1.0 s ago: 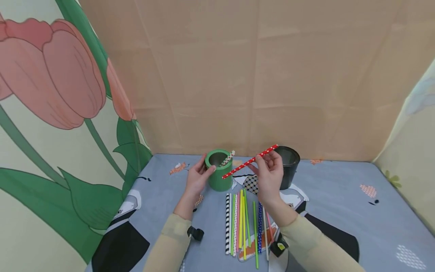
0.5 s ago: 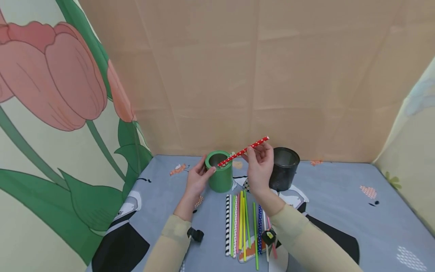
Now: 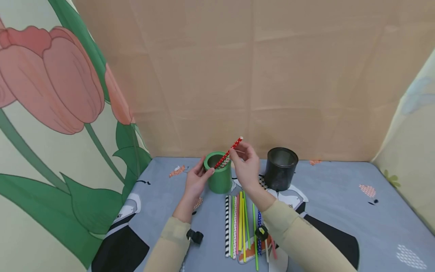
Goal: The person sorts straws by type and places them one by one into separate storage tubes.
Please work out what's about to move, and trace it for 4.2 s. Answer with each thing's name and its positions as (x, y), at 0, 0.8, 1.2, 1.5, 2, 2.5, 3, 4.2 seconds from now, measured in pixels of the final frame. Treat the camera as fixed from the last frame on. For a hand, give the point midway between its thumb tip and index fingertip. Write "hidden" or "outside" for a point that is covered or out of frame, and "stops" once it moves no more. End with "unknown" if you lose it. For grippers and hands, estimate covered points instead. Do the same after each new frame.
red polka-dot straw: (228, 153) (217, 156) stops
right hand: (241, 147) (242, 149) (243, 149) (247, 150) (264, 164) (269, 192) (266, 212) (266, 215)

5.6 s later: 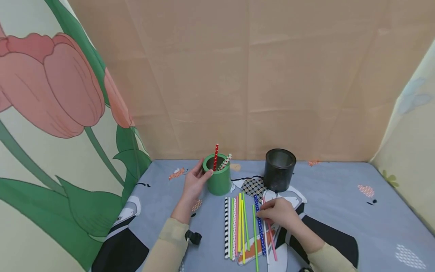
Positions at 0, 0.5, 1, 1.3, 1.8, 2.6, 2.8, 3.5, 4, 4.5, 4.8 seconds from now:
blue polka-dot straw: (260, 224) (259, 224) (257, 223) (258, 223) (258, 223) (257, 216) (258, 212) (257, 206) (255, 193) (258, 184) (257, 177)
right hand: (266, 213) (264, 215) (263, 217) (264, 216) (264, 214) (264, 206) (266, 203) (266, 195) (266, 183) (271, 174) (271, 169)

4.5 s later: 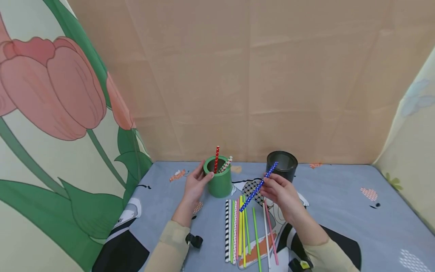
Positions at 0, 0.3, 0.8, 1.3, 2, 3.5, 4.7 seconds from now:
blue polka-dot straw: (259, 187) (258, 180) (250, 161) (238, 157) (228, 161) stops
right hand: (272, 176) (272, 172) (264, 155) (250, 153) (240, 155) (243, 165) (248, 211)

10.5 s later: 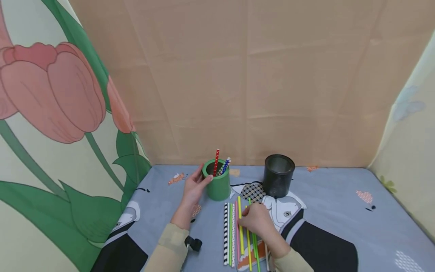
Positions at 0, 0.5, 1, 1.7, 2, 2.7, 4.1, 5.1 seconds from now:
thick yellow straw: (241, 225) (241, 226) (244, 224) (250, 207) (249, 202) (240, 163) (224, 169) (225, 168)
right hand: (249, 221) (248, 222) (251, 218) (257, 201) (258, 194) (249, 158) (237, 161) (245, 198)

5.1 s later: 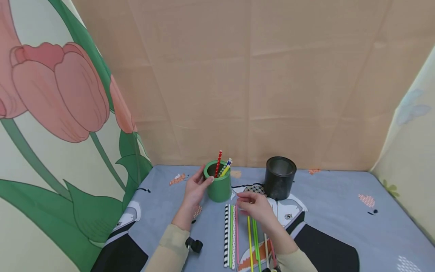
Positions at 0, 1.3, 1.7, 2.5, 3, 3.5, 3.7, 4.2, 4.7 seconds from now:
right hand: (246, 199) (240, 227) (242, 226) (242, 226) (243, 225) (243, 227) (244, 227) (243, 225) (237, 228)

